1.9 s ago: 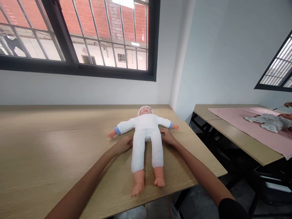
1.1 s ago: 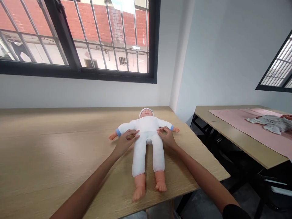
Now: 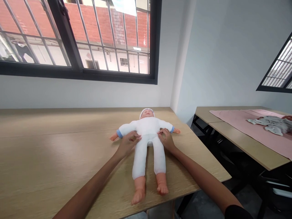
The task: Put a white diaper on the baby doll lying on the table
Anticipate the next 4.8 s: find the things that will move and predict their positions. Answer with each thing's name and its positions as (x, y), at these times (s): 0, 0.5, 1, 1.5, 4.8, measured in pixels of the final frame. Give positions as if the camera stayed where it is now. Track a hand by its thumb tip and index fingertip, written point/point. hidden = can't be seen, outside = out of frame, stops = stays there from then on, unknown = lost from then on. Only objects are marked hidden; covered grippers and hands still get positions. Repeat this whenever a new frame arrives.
baby doll in white suit: (148, 134) (148, 134) (148, 134) (148, 134) (146, 128)
left hand: (142, 137)/(140, 139) (141, 137)/(139, 138) (139, 135)/(139, 134) (142, 139)/(139, 133) (139, 148)/(159, 157)

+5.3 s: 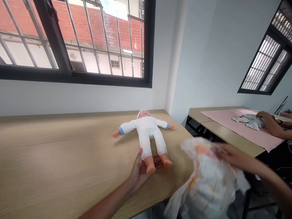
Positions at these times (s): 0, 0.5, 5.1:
white diaper: (211, 179) (193, 132) (153, 152)
right hand: (213, 149)/(207, 150) (202, 147)/(195, 139) (162, 139)/(160, 143)

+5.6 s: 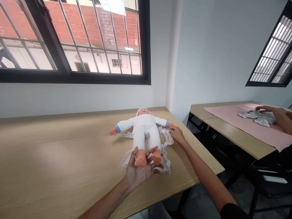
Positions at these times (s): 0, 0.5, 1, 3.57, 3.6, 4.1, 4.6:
baby doll in white suit: (145, 127) (141, 118) (141, 119) (146, 128) stops
left hand: (139, 147)/(158, 148) (130, 115)/(147, 115) (133, 118)/(150, 118) (133, 142)/(133, 144) (133, 142)/(134, 144) (135, 146)/(138, 134) (137, 149)/(141, 147)
right hand: (170, 130)/(168, 130) (151, 151)/(150, 143) (151, 147)/(149, 140) (160, 140)/(160, 126) (159, 140)/(161, 125) (162, 150)/(156, 150) (157, 149)/(153, 150)

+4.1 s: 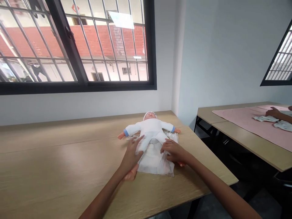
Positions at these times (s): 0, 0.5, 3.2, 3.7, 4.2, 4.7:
white diaper: (154, 155) (153, 154) hidden (151, 134) stops
left hand: (141, 151)/(144, 139) (143, 154)/(147, 152) unknown

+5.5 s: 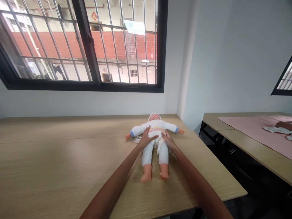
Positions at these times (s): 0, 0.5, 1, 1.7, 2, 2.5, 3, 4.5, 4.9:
left hand: (158, 135)/(151, 126) (159, 134)/(152, 124) (158, 148)/(171, 139) (164, 144)/(167, 142) (170, 137)/(170, 136) (167, 133)/(165, 133) (167, 132)/(167, 132) (170, 132)/(171, 133) (174, 134)/(173, 134)
right hand: (162, 132)/(163, 128) (166, 130)/(163, 132) (169, 150)/(168, 145) (169, 138)/(171, 137) (171, 132)/(171, 134) (172, 137)/(172, 134) (174, 132)/(173, 132) stops

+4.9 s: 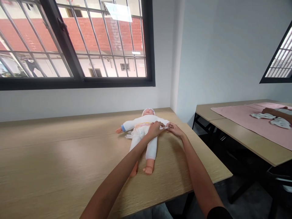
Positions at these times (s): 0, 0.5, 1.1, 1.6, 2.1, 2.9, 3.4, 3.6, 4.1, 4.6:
baby doll in white suit: (145, 129) (145, 129) (147, 129) (149, 130) (152, 133) stops
white diaper: (144, 130) (144, 129) (148, 131) (151, 132) (154, 134) (150, 133) stops
left hand: (166, 128)/(165, 128) (164, 129)/(164, 128) (147, 123)/(147, 121) (150, 125)/(148, 124) (155, 125)/(153, 123) (171, 139)/(166, 135) (173, 138)/(170, 136) (173, 139)/(170, 135) (173, 137)/(171, 135) (173, 138)/(169, 136)
right hand: (166, 128)/(167, 127) (165, 127)/(165, 125) (166, 128)/(166, 124) (166, 126)/(166, 123) (165, 124)/(167, 121) (167, 122)/(168, 120) (164, 123)/(167, 121) (162, 125)/(164, 124) (160, 126)/(161, 122) (168, 115)/(165, 118)

